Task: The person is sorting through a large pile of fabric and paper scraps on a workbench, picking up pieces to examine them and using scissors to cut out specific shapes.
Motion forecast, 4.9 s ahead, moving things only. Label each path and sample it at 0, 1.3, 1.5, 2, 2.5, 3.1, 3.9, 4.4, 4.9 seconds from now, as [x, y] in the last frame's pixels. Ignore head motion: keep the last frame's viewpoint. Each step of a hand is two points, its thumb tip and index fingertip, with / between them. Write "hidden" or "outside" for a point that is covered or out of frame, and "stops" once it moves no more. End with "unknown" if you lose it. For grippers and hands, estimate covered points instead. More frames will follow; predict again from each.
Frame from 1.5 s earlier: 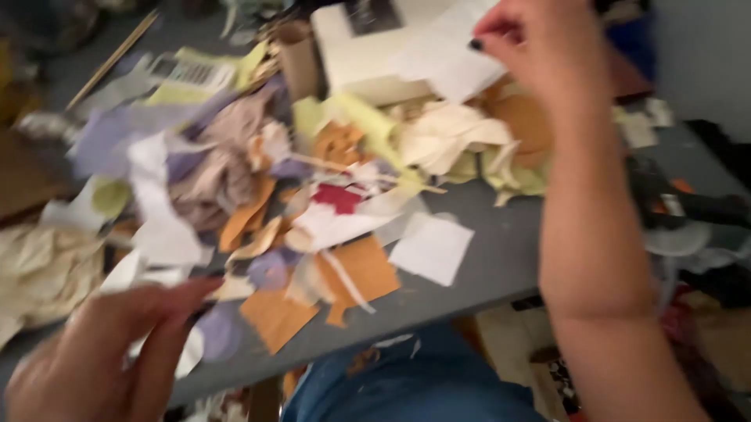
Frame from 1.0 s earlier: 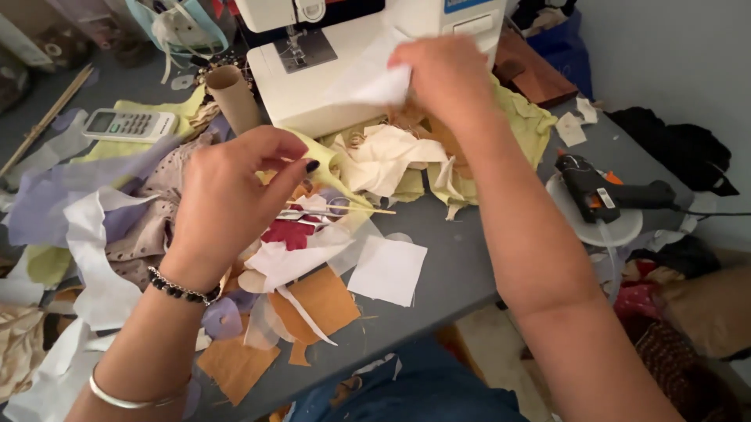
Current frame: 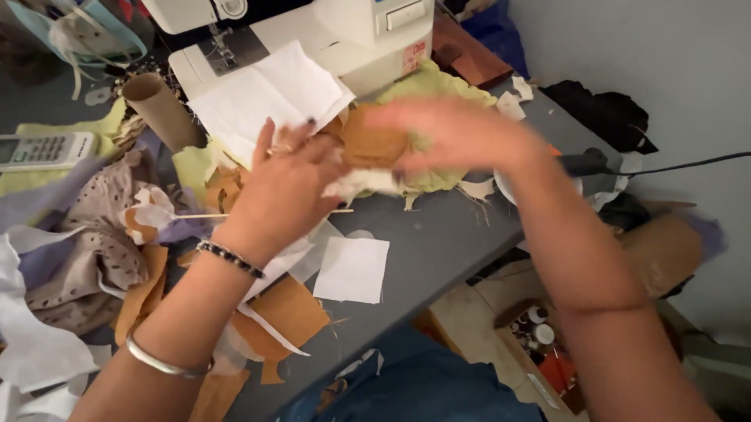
dark red flower cutout: [239, 250] [239, 250] [239, 250] [239, 250] [225, 231] [273, 246] stops
long white fabric strip: [29, 316] [29, 316] [29, 316] [29, 316] [29, 316] [13, 361] outside stops
sheer lavender fabric: [41, 223] [41, 223] [41, 223] [41, 223] [41, 223] [41, 223] outside outside outside
creased white fabric scrap: [242, 283] [242, 283] [242, 283] [242, 283] [235, 261] [269, 276] stops
left hand: [339, 204]/[352, 176] [226, 317]/[220, 279] [252, 327]/[239, 306] [254, 361]/[268, 350] [142, 264]/[148, 259] [28, 268]/[7, 250] outside [87, 263]/[86, 231] outside
right hand: [393, 178]/[352, 129] [332, 272]/[314, 252] [288, 262]/[277, 244] [267, 243]/[248, 225] [257, 236]/[254, 229] [265, 229]/[242, 217] [274, 224]/[256, 212] [275, 228]/[256, 213] [272, 231]/[258, 213]

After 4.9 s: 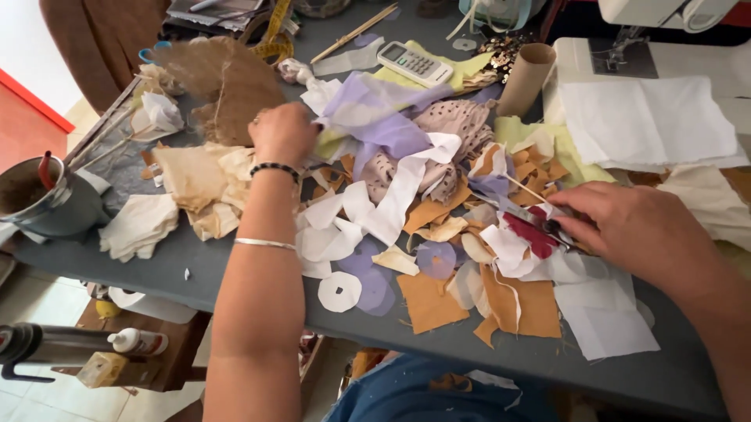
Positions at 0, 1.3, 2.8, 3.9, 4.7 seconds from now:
crumpled beige fabric: [205, 185] [205, 185] [223, 142] [227, 185] [227, 185]
curved white fabric scrap: [329, 229] [329, 229] [329, 229] [337, 242] [260, 145]
small white fabric piece: hidden [301, 104] [297, 140] stops
left hand: [317, 126]/[306, 130] [286, 92]/[285, 78] [202, 156]/[203, 129] [331, 253]/[336, 206] [218, 140]/[249, 123]

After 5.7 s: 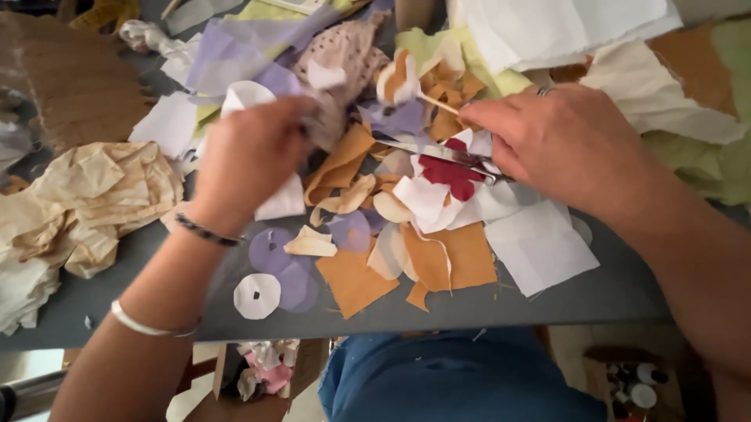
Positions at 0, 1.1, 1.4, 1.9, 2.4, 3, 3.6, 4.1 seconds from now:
large white fabric square: [563, 26] [563, 26] [563, 26] [563, 26] [563, 26] [563, 26] outside outside
dark red flower cutout: [452, 170] [452, 170] [452, 170] [452, 170] [432, 126] [448, 183] [470, 178] [466, 176]
fabric flower on a wooden skewer: [405, 84] [410, 66] stops
curved white fabric scrap: [244, 100] [209, 135] stops
long white fabric strip: [287, 188] [294, 142] stops
pink eyelet fabric: [334, 76] [319, 82] stops
orange fabric square: [452, 257] [460, 229] [408, 160] [358, 183] [363, 179] hidden hidden hidden
creased white fabric scrap: [434, 205] [434, 205] [434, 205] [434, 205] [446, 158] [440, 217] [450, 207] [450, 207]
left hand: [290, 122]/[318, 111] [451, 240]/[480, 195] [402, 159]/[428, 149] [348, 189]/[359, 169] [366, 220]/[392, 177] [415, 193]/[428, 174] [422, 162]/[425, 178] [430, 183]/[414, 196]
right hand: [498, 133]/[472, 117] [505, 111]/[486, 99] [505, 105]/[487, 97] [465, 152]/[477, 131] [476, 133]/[476, 129] [482, 214]/[475, 212] outside outside

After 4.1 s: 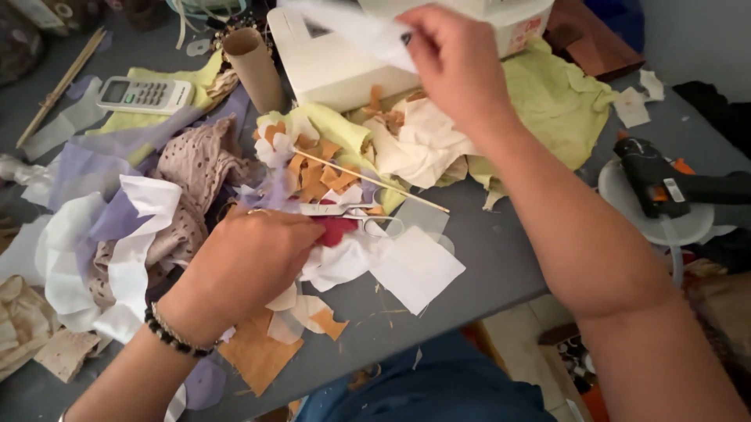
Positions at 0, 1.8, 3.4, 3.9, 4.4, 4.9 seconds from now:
large white fabric square: [352, 29] [526, 244] stops
sheer white fabric sheet: hidden hidden hidden hidden outside [219, 65]
dark red flower cutout: [334, 229] hidden hidden hidden [198, 361] [198, 361]
lime green fabric: [557, 105] [557, 105] [486, 36] [541, 88] [520, 140] [520, 140]
cream and brown fabric bunch: [420, 141] [435, 128] [396, 74] [398, 91] [415, 129] [415, 129]
left hand: [308, 242]/[297, 257] [260, 327]/[260, 272] [445, 106]/[443, 88] [467, 136]/[483, 112] [280, 195]/[295, 113] [251, 162]/[235, 128]
right hand: [416, 39]/[400, 28] [495, 118]/[457, 87] unknown

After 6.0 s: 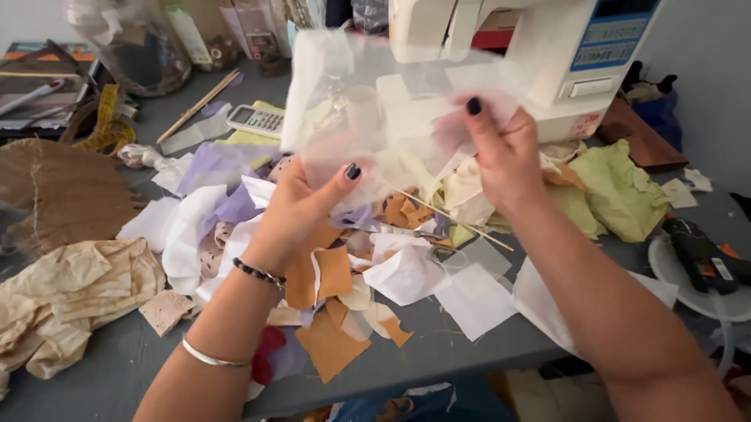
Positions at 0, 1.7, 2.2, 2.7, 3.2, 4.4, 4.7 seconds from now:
sheer white fabric sheet: [387, 105] [465, 208] [417, 171] [299, 175] [270, 147] [362, 139] [359, 144]
dark red flower cutout: [268, 354] [268, 354] [268, 354] [268, 354] [237, 366] [392, 186] [388, 192]
right hand: [473, 106]/[455, 102] [499, 167]/[500, 167] [542, 146]/[540, 143] [273, 360]/[258, 322] [257, 343]/[249, 340] [414, 178]/[432, 147] [412, 183]/[429, 151]

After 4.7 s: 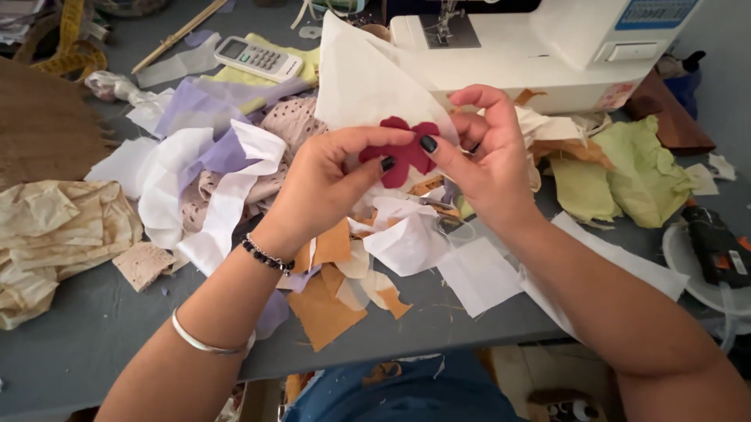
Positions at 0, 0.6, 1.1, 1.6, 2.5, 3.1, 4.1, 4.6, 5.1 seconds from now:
sheer white fabric sheet: [373, 88] [378, 87] [381, 89] [387, 89] [395, 86] [397, 85] [362, 83] [317, 87] [339, 79]
dark red flower cutout: [400, 150] [406, 157] [406, 164] [407, 164] [411, 152] [417, 150] [364, 112] [289, 75] [369, 137]
metal scissors: [448, 219] [448, 219] [448, 219] [448, 219] [448, 219] [448, 219] [442, 211] [463, 134] [391, 153]
left hand: [377, 165]/[410, 139] [370, 155]/[404, 119] [376, 164]/[417, 130] [380, 168]/[417, 145] [387, 171]/[416, 143] [397, 176]/[429, 146] [345, 134]/[365, 90] [279, 100]/[299, 60] [363, 130]/[362, 170]
right hand: [430, 141]/[454, 105] [430, 143]/[451, 119] [426, 147]/[434, 124] [428, 145]/[446, 125] [440, 135]/[454, 123] [441, 134]/[455, 118] [459, 224]/[438, 204] [489, 184]/[469, 170] [428, 185]/[426, 160]

